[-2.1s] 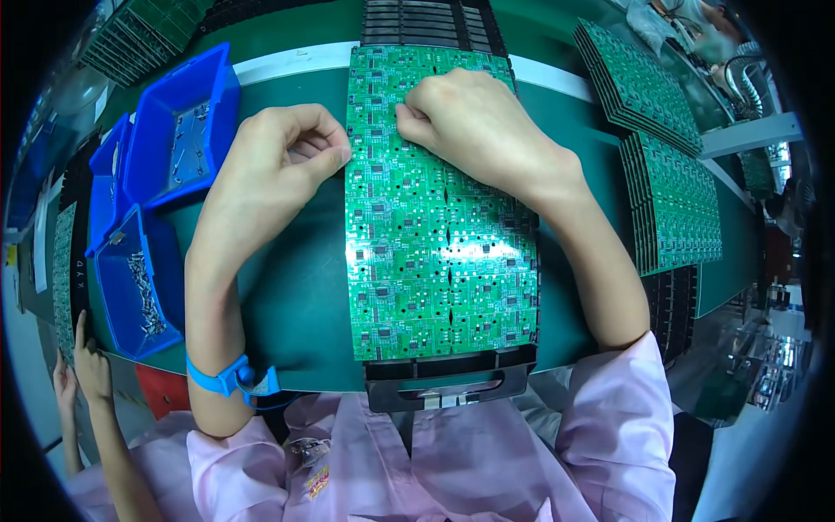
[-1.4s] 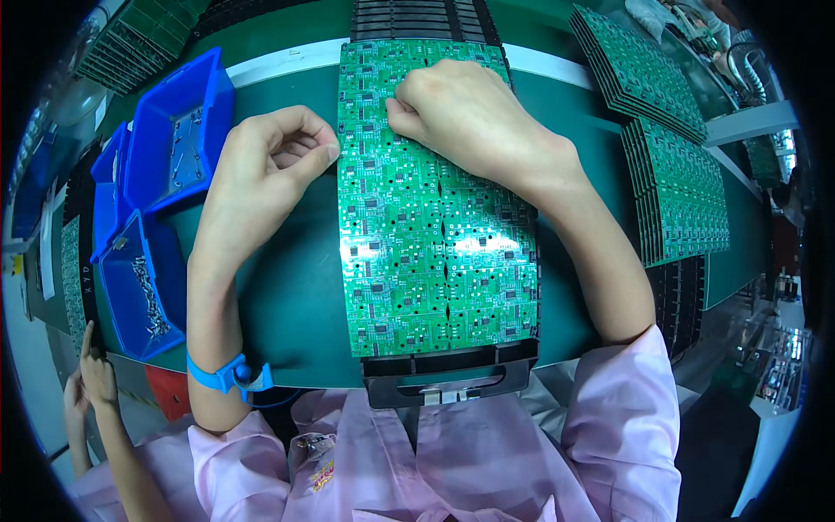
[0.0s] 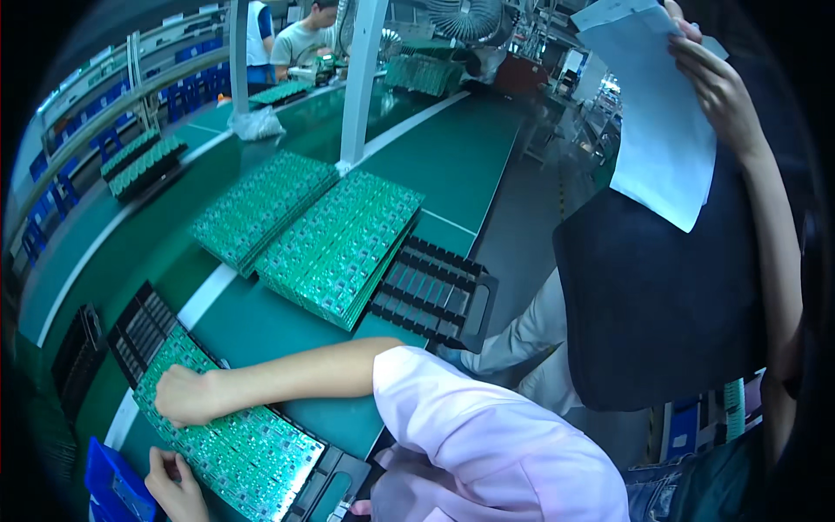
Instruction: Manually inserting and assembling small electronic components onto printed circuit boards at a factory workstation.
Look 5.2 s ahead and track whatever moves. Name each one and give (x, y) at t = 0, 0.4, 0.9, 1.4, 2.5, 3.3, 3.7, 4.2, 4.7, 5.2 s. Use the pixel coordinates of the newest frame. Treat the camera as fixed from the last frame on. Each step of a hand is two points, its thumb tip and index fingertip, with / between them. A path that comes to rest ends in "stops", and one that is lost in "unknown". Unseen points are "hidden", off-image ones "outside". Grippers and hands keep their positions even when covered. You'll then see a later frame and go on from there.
left hand: (175, 460)/(173, 463) (174, 456)/(176, 458) (179, 460)/(178, 454) (181, 477)/(177, 471) (184, 449)/(173, 436) (184, 461)/(179, 450) (187, 475)/(182, 468) (183, 501)/(175, 495) (157, 494)/(147, 491) (147, 489)/(139, 485)
right hand: (180, 419)/(182, 406) (183, 421)/(186, 410) (182, 419)/(186, 409) (184, 437)/(186, 424) (156, 425)/(151, 434) (154, 429)/(149, 442) (151, 426)/(147, 440) (150, 459)/(150, 485) (138, 460)/(140, 470) (141, 479)/(143, 476)

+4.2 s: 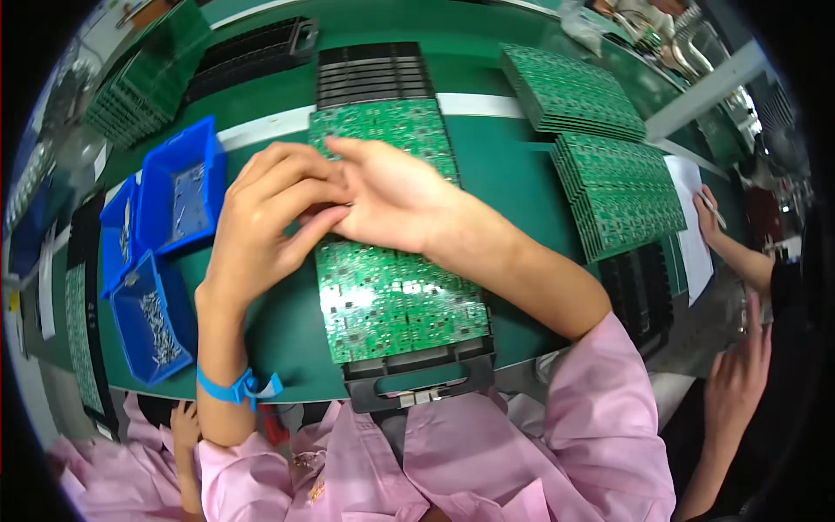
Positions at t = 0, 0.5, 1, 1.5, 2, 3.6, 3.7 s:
small black capacitor: hidden (309, 148) (300, 137) (295, 143) (274, 153) hidden hidden
left hand: (327, 210)/(331, 195) (313, 171)/(308, 155) (295, 158)/(290, 145) (294, 158)/(286, 146) (264, 166)/(259, 152) (307, 221)/(311, 217) (311, 229)/(313, 226)
right hand: (329, 141)/(294, 162) (342, 119)/(319, 133) (312, 140)/(310, 143) (309, 141)/(305, 156) (285, 155)/(284, 160) (371, 168)/(398, 169) (370, 170)/(396, 172)

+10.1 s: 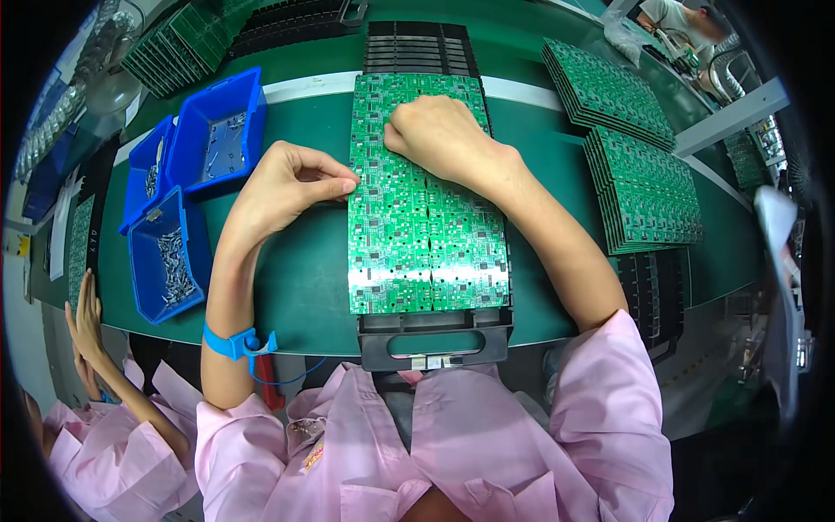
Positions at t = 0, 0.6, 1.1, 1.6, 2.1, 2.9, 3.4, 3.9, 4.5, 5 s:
left hand: (351, 189)/(354, 182) (349, 196)/(353, 185) (349, 190)/(352, 177) (330, 145)/(332, 126) (334, 150)/(337, 133) (312, 125)/(312, 106) (311, 136)/(313, 127) (341, 213)/(343, 211) stops
right hand: (399, 132)/(424, 135) (401, 133)/(426, 136) (394, 118)/(416, 127) (366, 104)/(334, 115) (358, 111)/(323, 123) (331, 113)/(324, 117) (343, 104)/(355, 130) (390, 140)/(414, 145) unknown

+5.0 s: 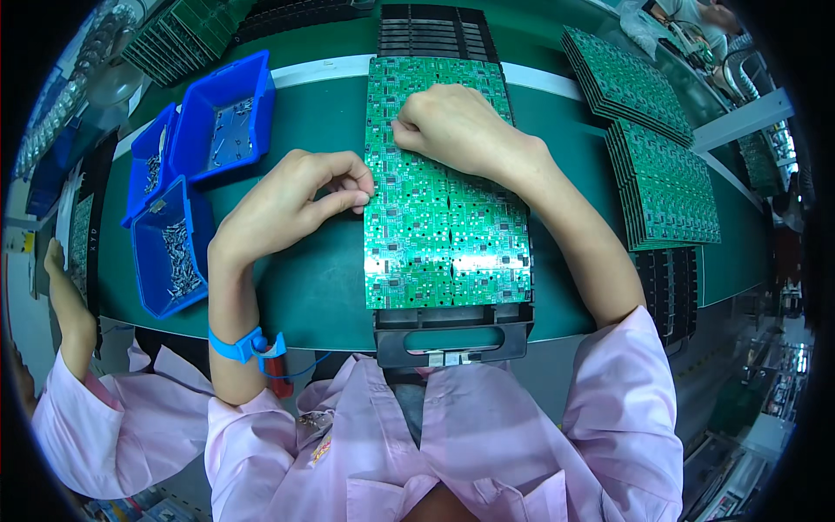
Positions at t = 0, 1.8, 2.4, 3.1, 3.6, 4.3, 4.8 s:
left hand: (354, 201)/(362, 198) (367, 214)/(368, 203) (357, 215)/(360, 203) (68, 416)/(58, 354) unknown

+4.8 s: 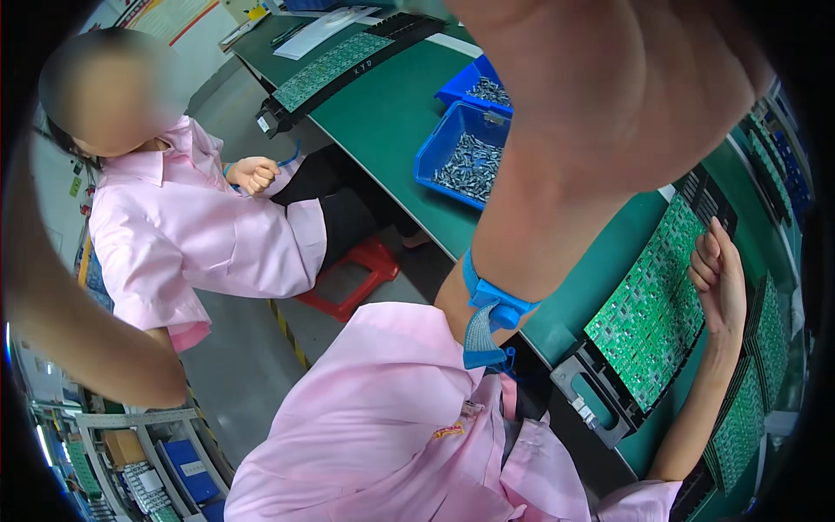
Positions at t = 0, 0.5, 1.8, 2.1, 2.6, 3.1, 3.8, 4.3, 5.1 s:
left hand: (330, 11)/outside outside (699, 268)/(695, 257) (701, 272)/(697, 261) (712, 229)/(706, 225) (706, 214)/(700, 218) (714, 211)/(721, 199) (709, 220)/(722, 203) (575, 433)/(580, 432)
right hand: (716, 221)/(717, 256) (719, 218)/(718, 252) (709, 254)/(699, 234) (707, 262)/(697, 242) (719, 237)/(708, 220) (715, 215)/(705, 210) (723, 210)/(721, 216) (729, 231)/(722, 224) (612, 414)/(592, 393)

